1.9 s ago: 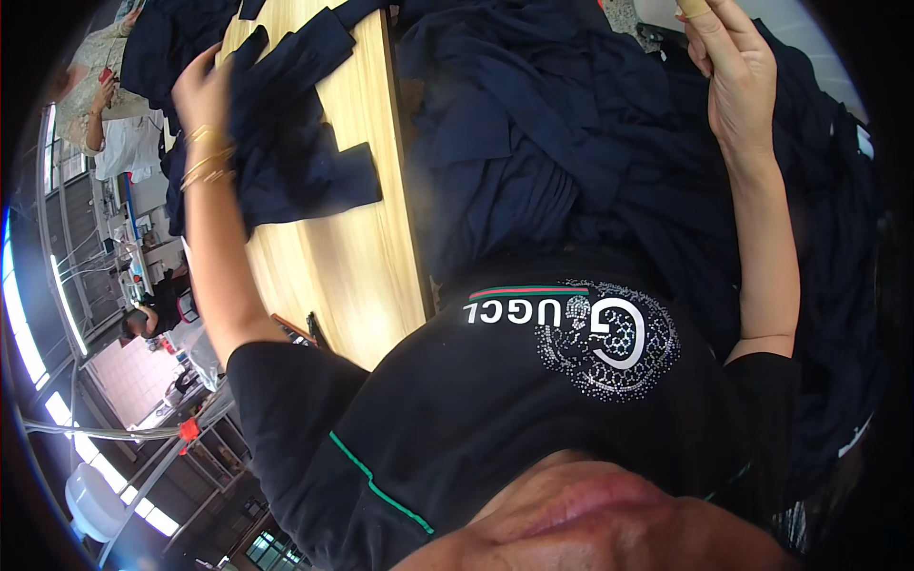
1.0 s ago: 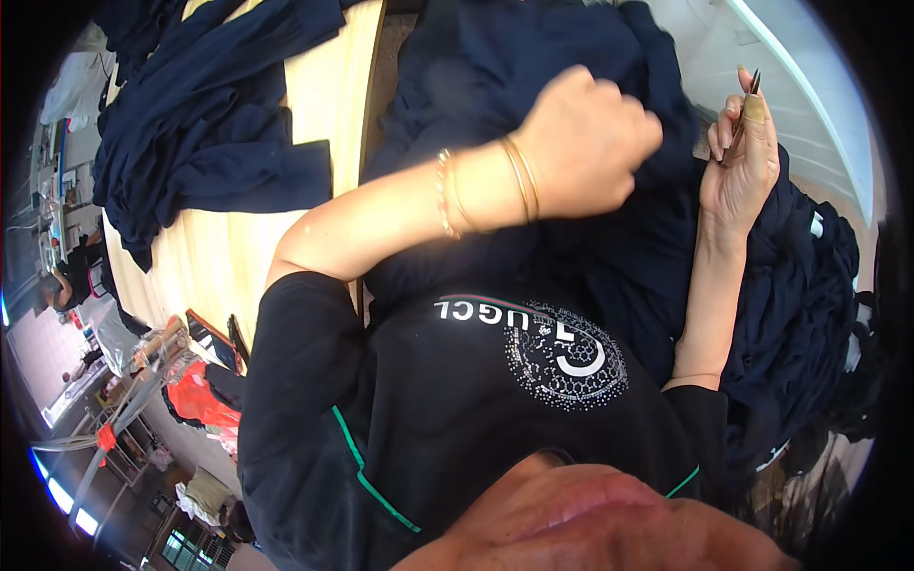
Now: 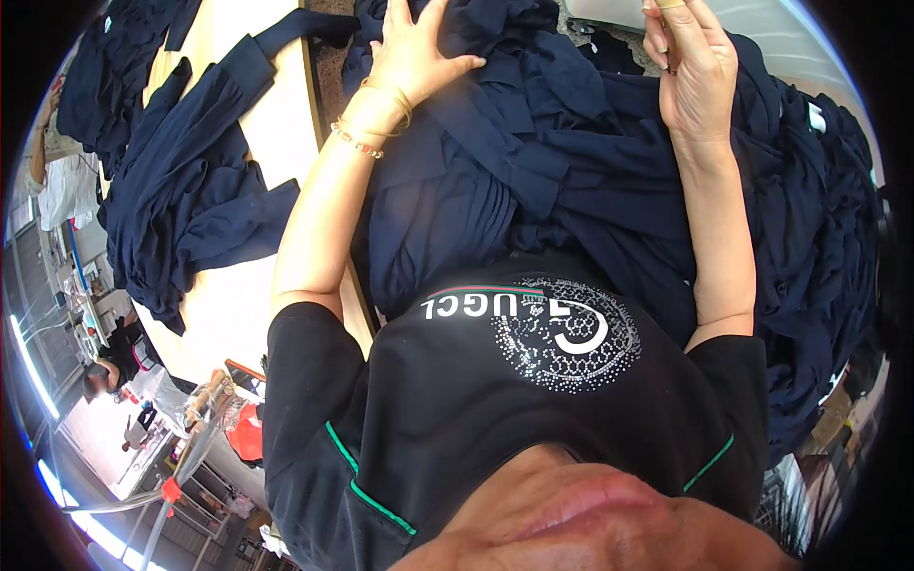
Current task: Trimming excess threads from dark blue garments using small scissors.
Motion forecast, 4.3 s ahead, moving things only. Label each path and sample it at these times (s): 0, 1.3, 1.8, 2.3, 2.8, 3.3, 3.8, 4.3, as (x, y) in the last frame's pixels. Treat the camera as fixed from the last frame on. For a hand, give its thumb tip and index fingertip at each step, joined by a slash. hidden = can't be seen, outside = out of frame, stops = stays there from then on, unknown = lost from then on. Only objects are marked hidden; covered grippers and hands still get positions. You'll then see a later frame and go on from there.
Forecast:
small thread snips: (671, 36) (666, 41) (662, 34) (667, 12) (603, 23) (583, 39) (558, 48) (551, 45)
dark blue garment: (464, 93) (419, 146) (436, 126) (504, 76) (440, 159) (428, 176) (431, 162) (442, 169)
left hand: (484, 77)/outside (382, 115)/(370, 108) (473, 39)/(458, 26) outside (521, 75)/(497, 19) (462, 47)/(449, 32) (449, 38)/(480, 30) (465, 46)/(490, 30)
right hand: outside outside outside outside (565, 41)/outside (561, 57)/(553, 11) (545, 61)/(520, 6) (541, 68)/(522, 7)

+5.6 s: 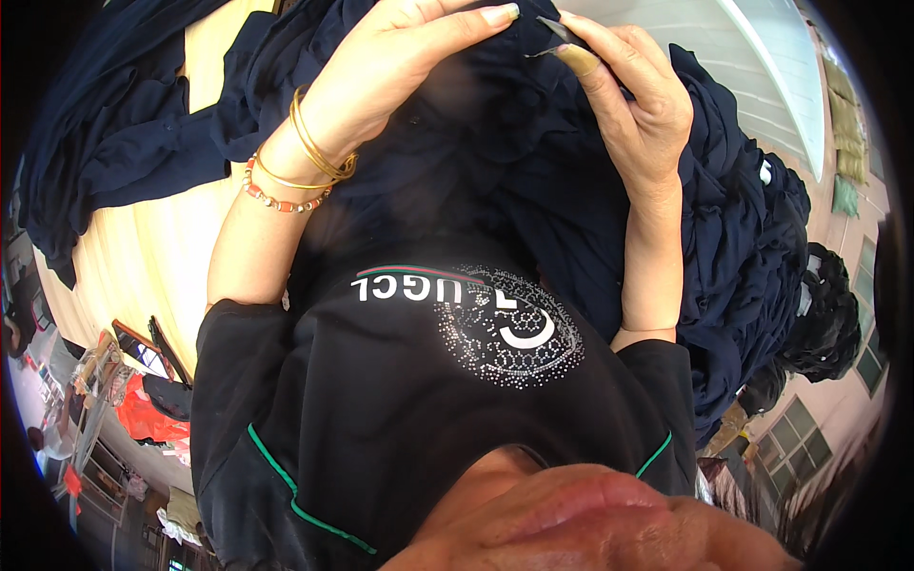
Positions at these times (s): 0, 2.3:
dark blue garment: (436, 114) (158, 54)
right hand: (553, 58)/(558, 8) (651, 19)/outside

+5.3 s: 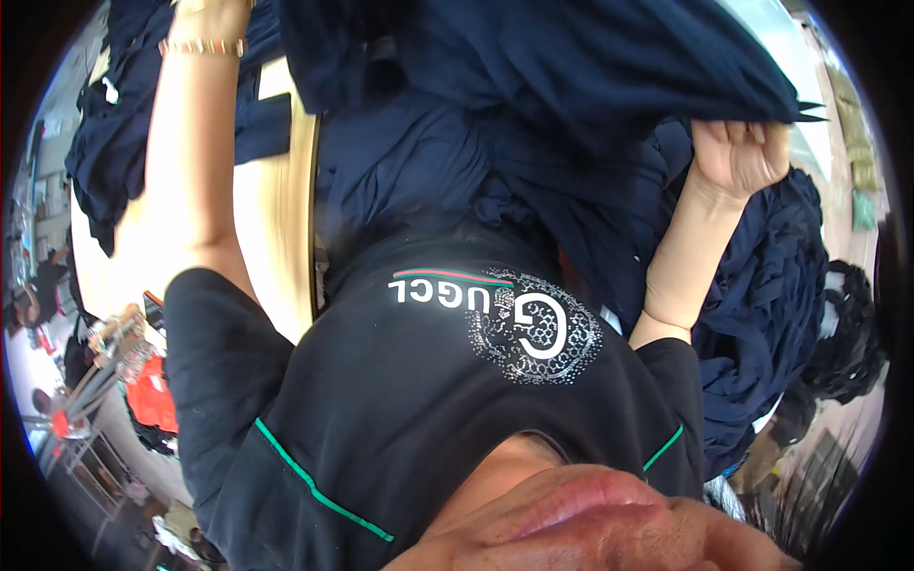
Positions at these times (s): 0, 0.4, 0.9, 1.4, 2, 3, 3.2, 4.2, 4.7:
small thread snips: (800, 111) (486, 193) (590, 96) (567, 118) (571, 168) (555, 73) (561, 64) (640, 105) (585, 83)
dark blue garment: (528, 71) (478, 124) (477, 143) (472, 153) (467, 148) (481, 157) (489, 153) (459, 139) (486, 141)
left hand: outside (461, 21)/(461, 17) (471, 65)/(482, 52) (507, 80)/(494, 71) (538, 101)/(514, 102) (463, 143)/(474, 103) (466, 146)/(473, 111) (363, 99)/(383, 75) (462, 102)/(491, 63)
right hand: (778, 117)/(763, 110) (480, 213)/(458, 192) (559, 110)/(560, 90) (552, 135)/(551, 122) (555, 186)/(528, 161) (546, 92)/(561, 90) (546, 88)/(563, 85) (631, 118)/(619, 90) (576, 102)/(575, 67)

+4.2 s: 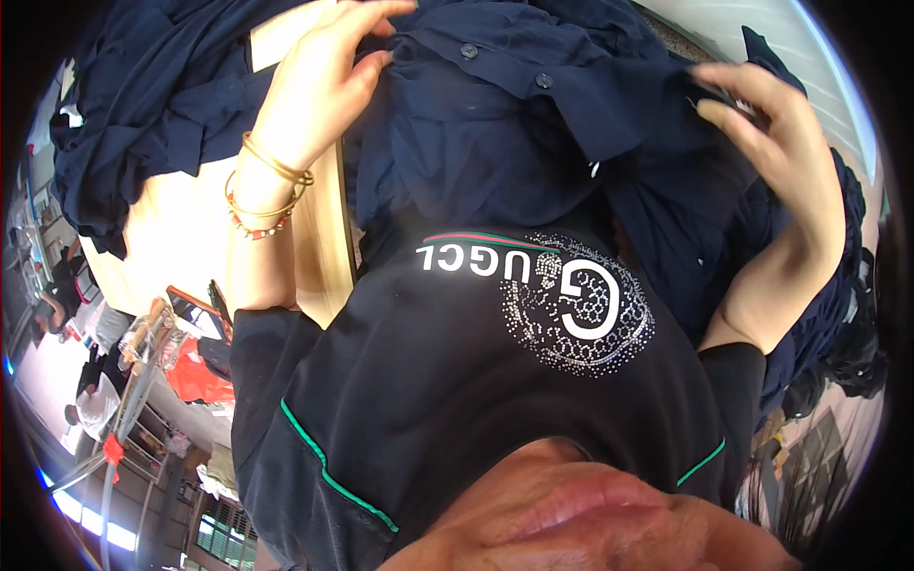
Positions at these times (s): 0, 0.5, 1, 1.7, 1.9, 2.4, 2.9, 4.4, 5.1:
small thread snips: (725, 97) (666, 54) (595, 83) (586, 58) (566, 40) (557, 36) (552, 37) hidden hidden
dark blue garment: (514, 114) (545, 124) (516, 127) (505, 121) (503, 125) (502, 122) (499, 124) (524, 115) (543, 118)
left hand: (383, 51)/(407, 22) (518, 65)/(556, 17) (469, 58)/(481, 48) (477, 47)/(481, 33) (481, 44)/(480, 34) (482, 46)/(484, 37) (478, 46)/(486, 37) (467, 37)/(492, 14) (542, 32)/(573, 19)
right hand: (714, 109)/(703, 71) (654, 76)/(654, 30) (609, 80)/(595, 54) (575, 87)/(562, 49) (564, 60)/(548, 11) (560, 55)/(540, 4) (559, 60)/(536, 11) (621, 16)/outside outside

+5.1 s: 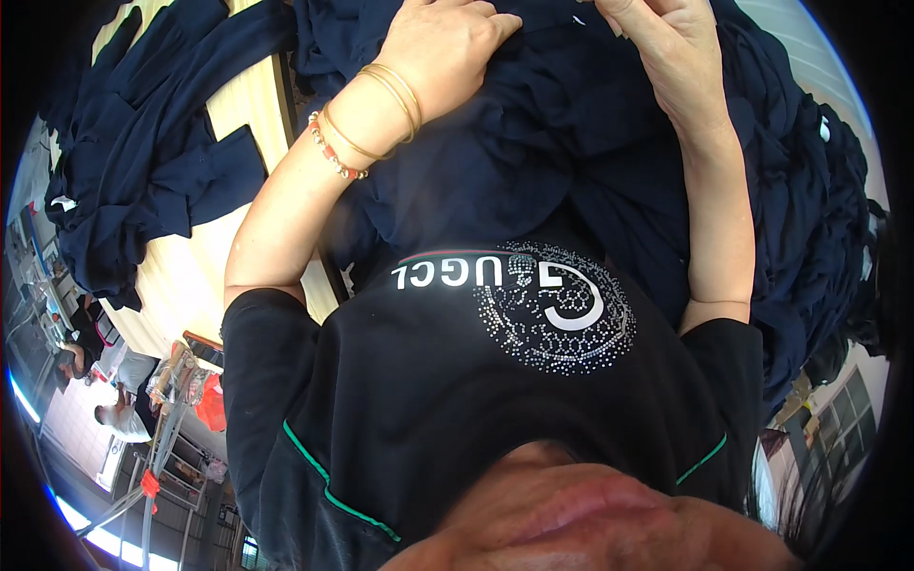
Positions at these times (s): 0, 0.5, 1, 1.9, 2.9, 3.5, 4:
dark blue garment: (500, 128) (486, 104) (489, 113) (494, 109) (477, 118) (474, 122) (472, 113)
left hand: (487, 35)/(517, 14) outside outside outside outside outside (458, 13)/outside
right hand: outside outside (550, 1)/outside outside (526, 18)/outside (536, 4)/outside outside

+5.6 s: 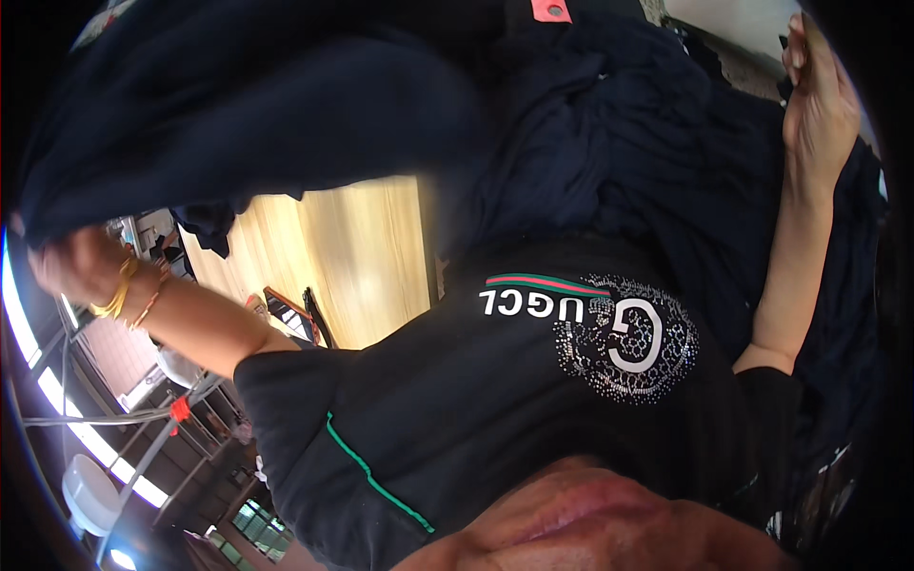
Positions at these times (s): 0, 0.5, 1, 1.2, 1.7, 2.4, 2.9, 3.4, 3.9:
small thread snips: hidden hidden hidden hidden (771, 65) (738, 21) (653, 54) stops
dark blue garment: (571, 121) (571, 121) (548, 149) (556, 133) (546, 138) (565, 127) (593, 110) (595, 107) (596, 114)
left hand: (49, 184)/(59, 161) (160, 143)/(152, 129) (566, 67)/(596, 37) outside (549, 75)/(553, 44) (584, 30)/(595, 41) (557, 14)/(587, 15) (558, 24)/(592, 22) (560, 24)/(589, 22)

